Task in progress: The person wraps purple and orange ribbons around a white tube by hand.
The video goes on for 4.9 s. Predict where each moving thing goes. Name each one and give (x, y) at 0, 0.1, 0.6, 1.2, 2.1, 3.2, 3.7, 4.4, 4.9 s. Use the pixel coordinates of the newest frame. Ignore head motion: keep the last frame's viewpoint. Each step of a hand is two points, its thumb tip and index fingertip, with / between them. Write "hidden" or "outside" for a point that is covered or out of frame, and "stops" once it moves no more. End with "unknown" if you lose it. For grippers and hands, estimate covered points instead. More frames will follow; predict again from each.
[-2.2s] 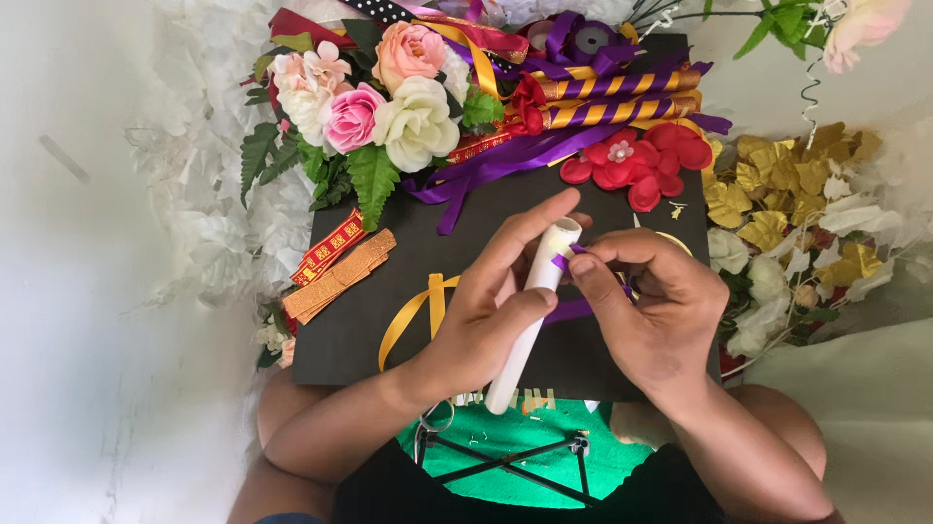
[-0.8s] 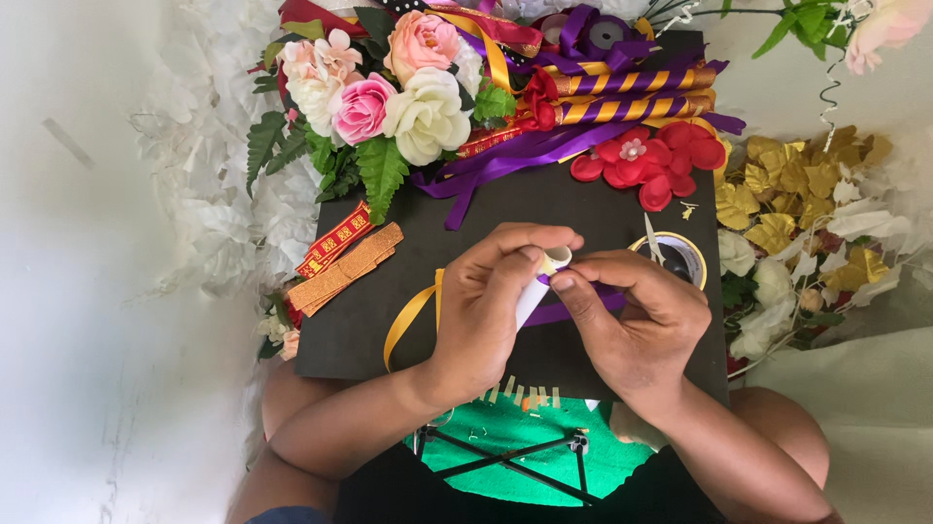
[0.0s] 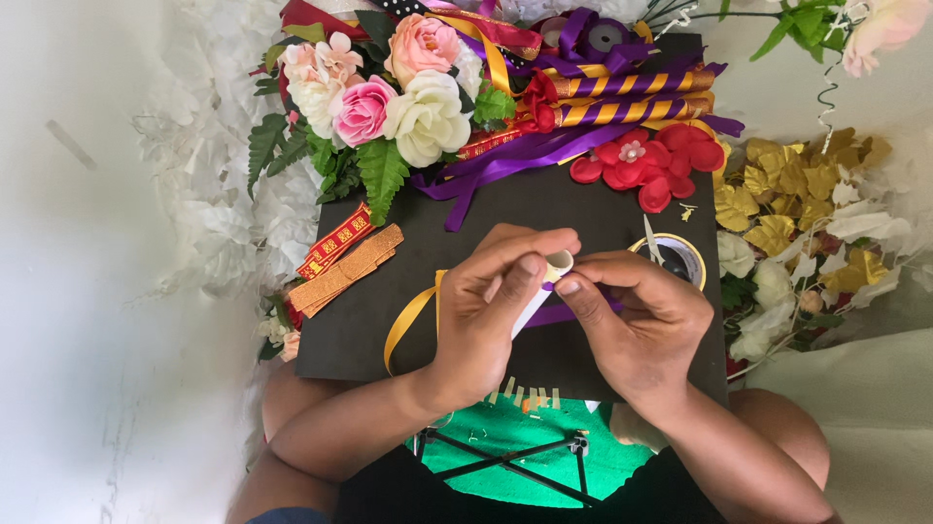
white paper tube: (529, 306) (537, 298) (528, 288) (552, 308) (558, 298) (562, 292) (568, 285) stops
purple satin ribbon: (554, 311) (553, 312) (562, 313) (575, 271) (579, 261) stops
left hand: (538, 264)/(567, 243) (543, 269)/(564, 241) (565, 286)/(566, 251) (592, 310)/(573, 224) (579, 296)/(579, 238) (574, 287)/(584, 233) (572, 287)/(580, 232) (562, 279)/(570, 233) (578, 300)/(569, 224)
right hand: (564, 281)/(575, 278) (563, 282)/(573, 278) (565, 283)/(574, 280) (580, 257)/(602, 261) (585, 269)/(606, 254) (589, 271)/(608, 258) (584, 266)/(610, 267) (582, 271)/(600, 269) (590, 277)/(597, 271)

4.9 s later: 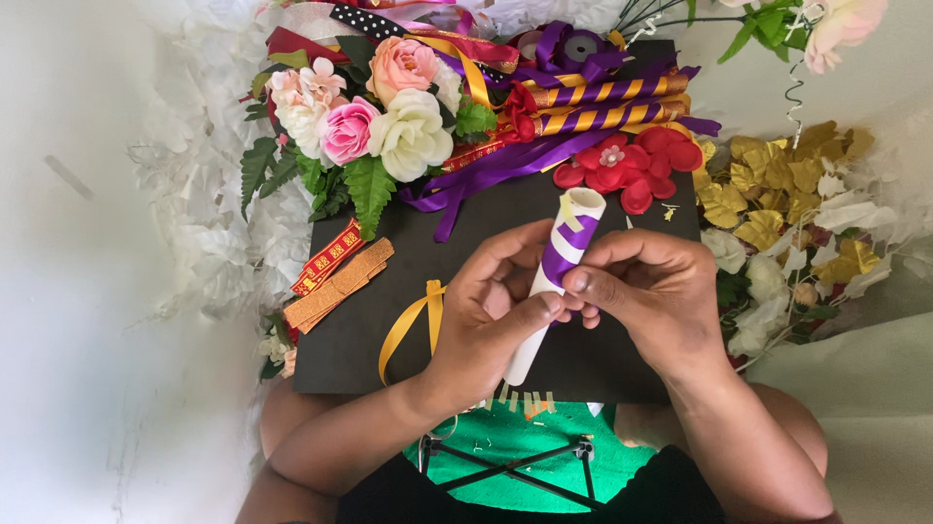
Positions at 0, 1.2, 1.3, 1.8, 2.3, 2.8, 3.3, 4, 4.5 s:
white paper tube: (550, 285) (553, 279) (558, 275) (552, 276) (550, 280) (548, 273) (550, 271) (555, 272) (560, 258)
purple satin ribbon: (558, 265) (560, 265) (562, 263) (555, 261) (554, 264) (553, 254) (554, 253) (561, 258) (565, 247)
left hand: (558, 302)/(546, 229) (559, 304)/(554, 237) (558, 298)/(558, 246) (567, 309)/(557, 247) (569, 319)/(545, 267) (565, 305)/(550, 262) (573, 310)/(543, 266) (569, 315)/(544, 260) (550, 295)/(556, 248)

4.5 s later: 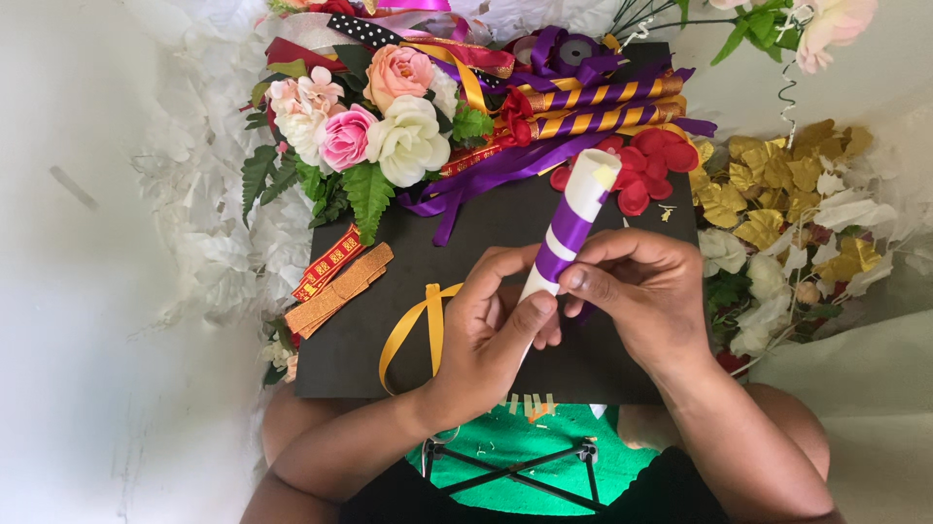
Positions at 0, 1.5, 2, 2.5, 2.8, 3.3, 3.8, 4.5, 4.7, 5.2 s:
white paper tube: (554, 261) (547, 269) (558, 255) (562, 248) (551, 246) (543, 243) (548, 241) (555, 235) (551, 236) (551, 246)
purple satin ribbon: (560, 249) (553, 250) (566, 231) (568, 230) (559, 226) (548, 227) (554, 223) (559, 221) (555, 222) (553, 243)
left hand: (544, 297)/(550, 251) (551, 316)/(538, 255) (545, 298)/(551, 241) (550, 300)/(550, 233) (562, 307)/(548, 233) (529, 286)/(527, 232) (547, 301)/(536, 236) (551, 305)/(550, 244) (546, 303)/(544, 240) (541, 320)/(532, 262)
right hand: (568, 274)/(577, 266) (561, 287)/(569, 277) (558, 281)/(576, 272) (558, 282)/(578, 275) (554, 284)/(573, 279) (556, 276)/(556, 274) (560, 278)/(567, 269) (554, 272)/(569, 274) (548, 285)/(564, 276) (542, 301)/(553, 293)

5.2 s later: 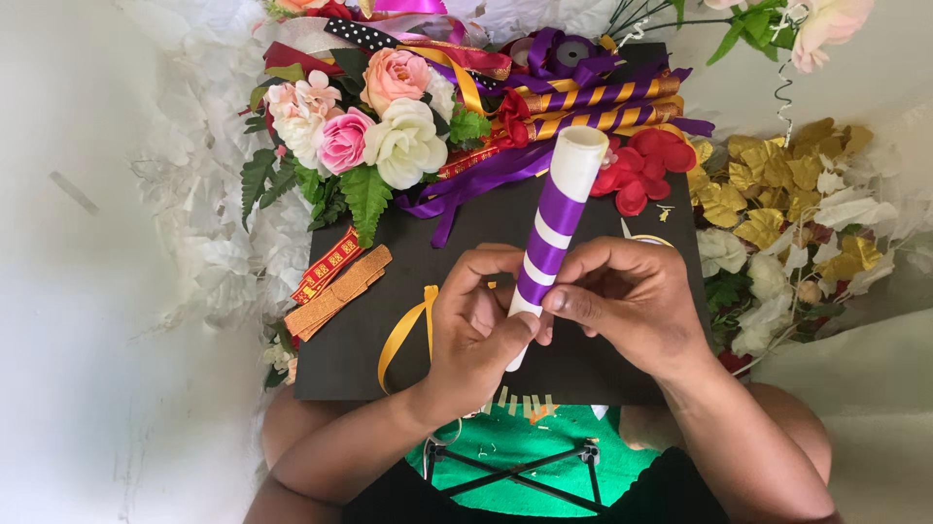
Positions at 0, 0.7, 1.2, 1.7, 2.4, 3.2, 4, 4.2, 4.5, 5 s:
white paper tube: (547, 247) (552, 240) (563, 233) (564, 222) (567, 212) (552, 201) (548, 179) (534, 180) (544, 178) (526, 183)
purple satin ribbon: (548, 245) (553, 234) (566, 229) (565, 216) (570, 205) (554, 199) (547, 190) (534, 184) (543, 191) (526, 194)
left hand: (537, 321)/(528, 264) (549, 329)/(534, 269) (542, 316)/(547, 269) (539, 318)/(548, 249) (542, 317)/(538, 254) (548, 320)/(533, 248) (565, 319)/(543, 231) (548, 308)/(532, 235) (539, 294)/(533, 228) (509, 275)/(521, 241)
right hand: (537, 303)/(548, 294) (530, 301)/(550, 289) (541, 306)/(561, 297) (547, 302)/(559, 294) (549, 292)/(561, 286) (543, 292)/(554, 285) (555, 280)/(567, 271) (553, 275)/(560, 269) (548, 276)/(560, 271) (539, 278)/(543, 279)

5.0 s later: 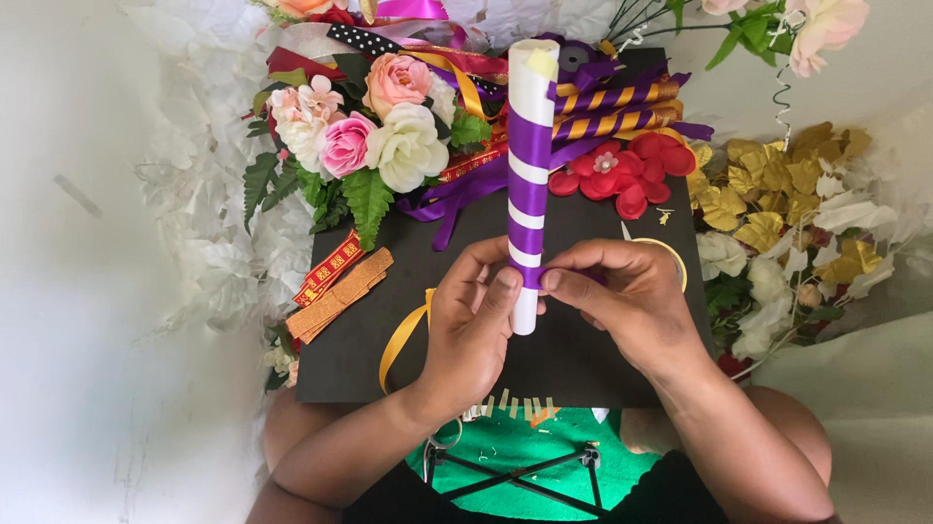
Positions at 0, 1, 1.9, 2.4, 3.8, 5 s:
white paper tube: (528, 186) (512, 178) (539, 156) (516, 157) (567, 140) (495, 198)
purple satin ribbon: (528, 196) (512, 174) (539, 162) (516, 154) (565, 152) (496, 201)
left hand: (511, 277)/(522, 243) (531, 303)/(523, 233) (528, 300)/(523, 211) (519, 300)/(517, 232) (560, 302)/(550, 241) (491, 270)/(492, 237)
right hand: (540, 280)/(545, 281) (553, 278)/(551, 273) (544, 279)/(546, 271) (536, 289)/(546, 278) (551, 287)/(575, 266) (562, 416)/(549, 395)

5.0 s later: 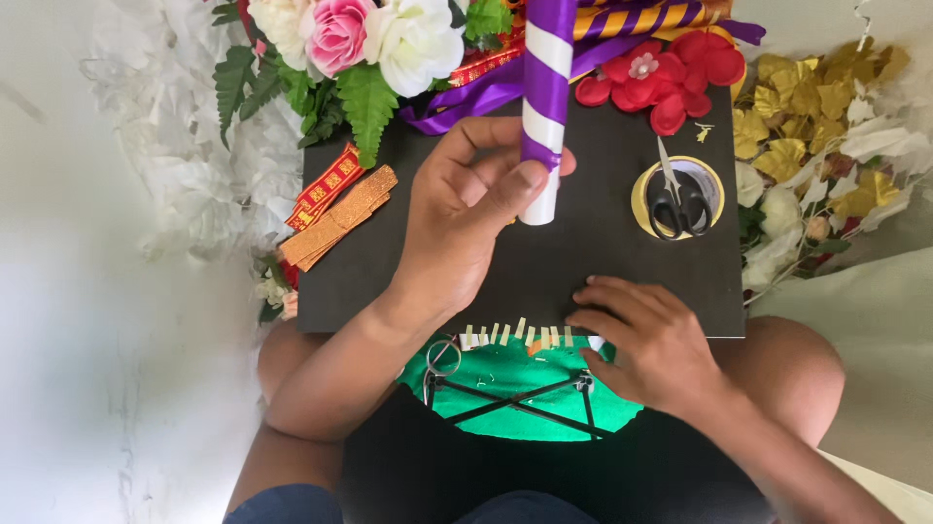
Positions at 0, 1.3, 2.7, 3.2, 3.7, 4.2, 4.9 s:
white paper tube: (547, 80) (540, 29) (595, 33) (593, 33) (626, 46) (654, 29) (631, 27)
purple satin ribbon: (547, 84) (541, 42) (595, 33) (593, 30) (626, 46) (651, 37) (630, 31)
small strip of tape: (569, 336) (644, 187) hidden hidden (596, 219) (591, 187) (580, 184)
left hand: (539, 173)/(534, 136) (562, 186)/(537, 125) (592, 216)/(562, 147) (589, 227)/(563, 165) (586, 236)/(604, 169) (598, 218)/(588, 124) (581, 209)/(580, 134)
right hand: (582, 343)/(571, 322) (640, 207)/(642, 128) (595, 192)/(602, 193) (598, 195)/(609, 212) (616, 224)/(629, 113) (605, 200)/(605, 147) (594, 201)/(593, 161)

